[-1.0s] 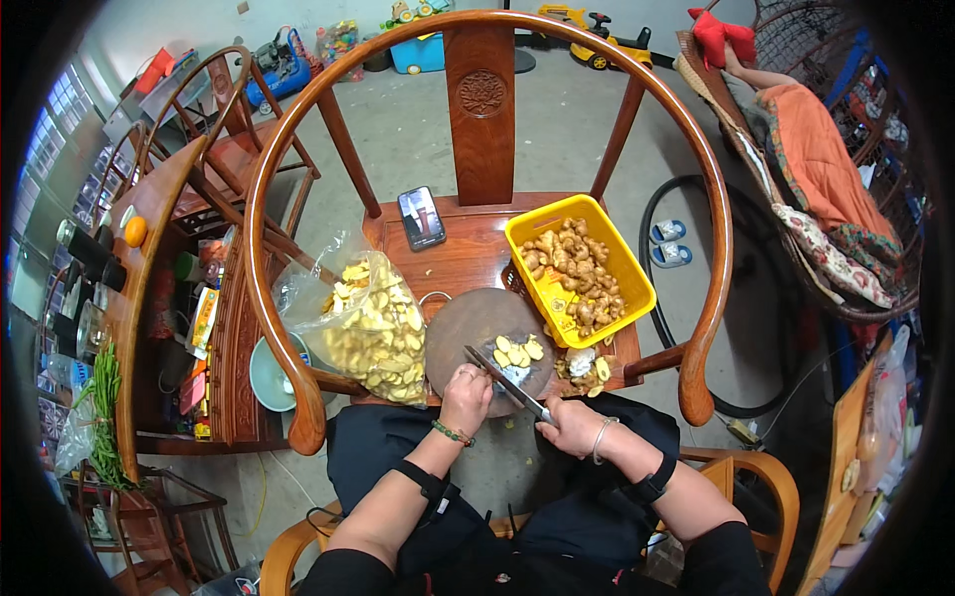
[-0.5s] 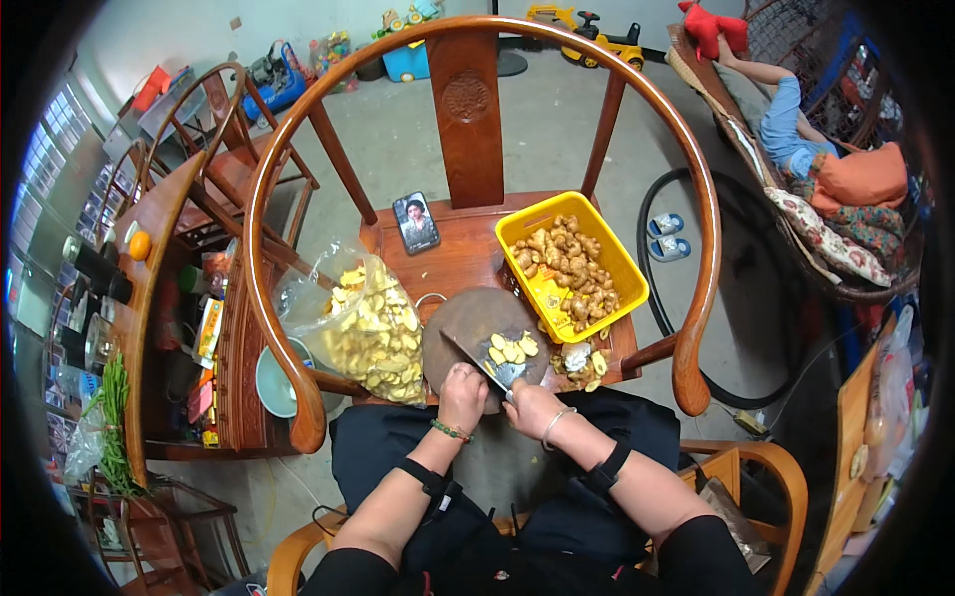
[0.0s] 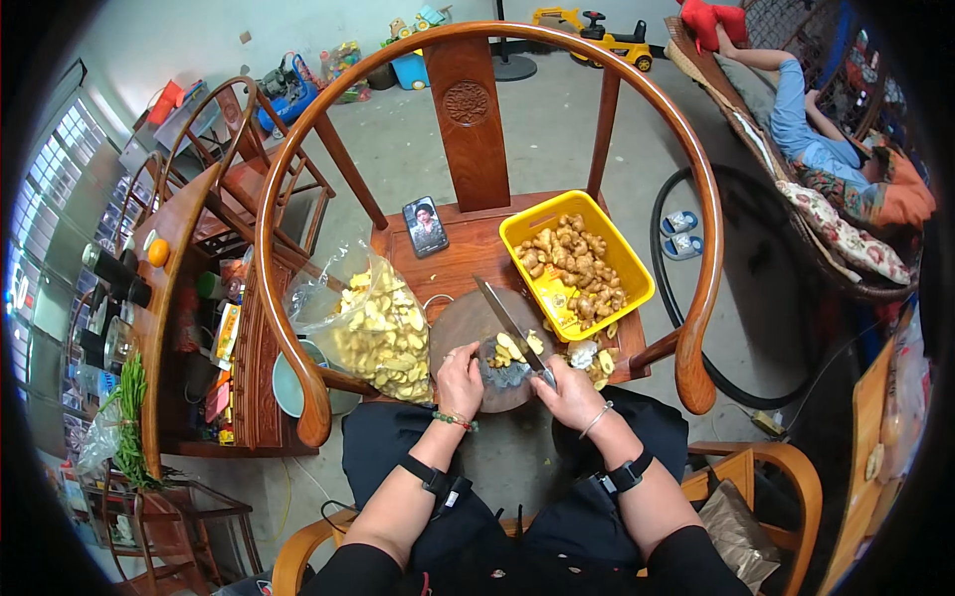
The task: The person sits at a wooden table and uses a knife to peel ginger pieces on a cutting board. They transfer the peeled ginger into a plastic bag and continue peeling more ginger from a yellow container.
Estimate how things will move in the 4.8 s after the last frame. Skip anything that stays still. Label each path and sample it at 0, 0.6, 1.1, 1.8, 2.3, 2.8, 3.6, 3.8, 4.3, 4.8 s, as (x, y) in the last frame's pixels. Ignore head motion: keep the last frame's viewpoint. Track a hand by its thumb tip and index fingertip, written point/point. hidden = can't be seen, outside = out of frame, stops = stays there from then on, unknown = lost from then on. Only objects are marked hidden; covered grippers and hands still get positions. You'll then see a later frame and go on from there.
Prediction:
steel kitchen knife: (512, 328) (537, 345) (524, 342) (533, 341) (538, 346) (528, 368) (399, 282) (362, 293) (400, 276) (476, 317)
bunch of ginger slices: (515, 349) (515, 349) (515, 349) (515, 349) (515, 349) (504, 351) (340, 268) (310, 277) (361, 287) hidden
left hand: (475, 360)/(476, 345) (503, 372)/(489, 348) (480, 356)/(474, 354) (474, 356)/(483, 354) (488, 372)/(464, 344) (510, 369)/(487, 337) (391, 269)/(359, 238) (359, 278)/(330, 254) (387, 307)/(361, 283) (360, 348)/(364, 343)
right hand: (533, 383)/(547, 374) (559, 389)/(572, 380) (547, 389)/(561, 380) (553, 390)/(566, 380) (551, 391)/(565, 392) (538, 397)/(547, 404) (424, 330)/(447, 335) (382, 331)/(402, 334) (415, 322)/(438, 315) (492, 371)/(508, 362)

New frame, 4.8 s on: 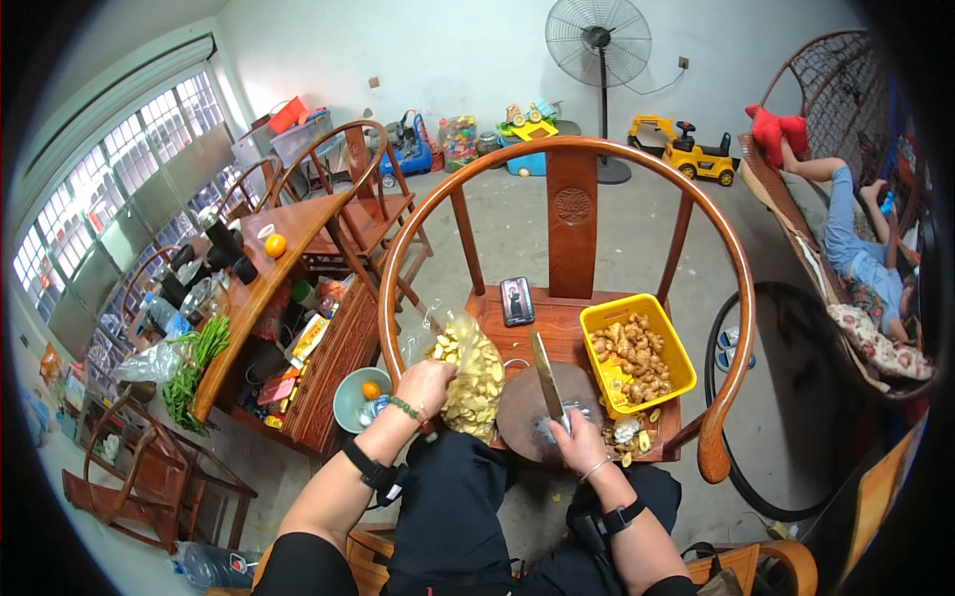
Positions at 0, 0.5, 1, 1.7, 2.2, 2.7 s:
steel kitchen knife: (546, 380) (546, 409) (550, 432) (565, 419) (574, 410) (579, 412)
left hand: (444, 381)/(448, 378) (490, 351)/(484, 320) (617, 382)/(623, 371) (637, 380)/(635, 366) (548, 414)/(537, 415) (535, 434)/(528, 424)
right hand: (548, 425)/(562, 423) (559, 447)/(573, 440) (566, 451)/(568, 448) (562, 454)/(565, 452) (577, 447)/(596, 439) (583, 449)/(599, 445)

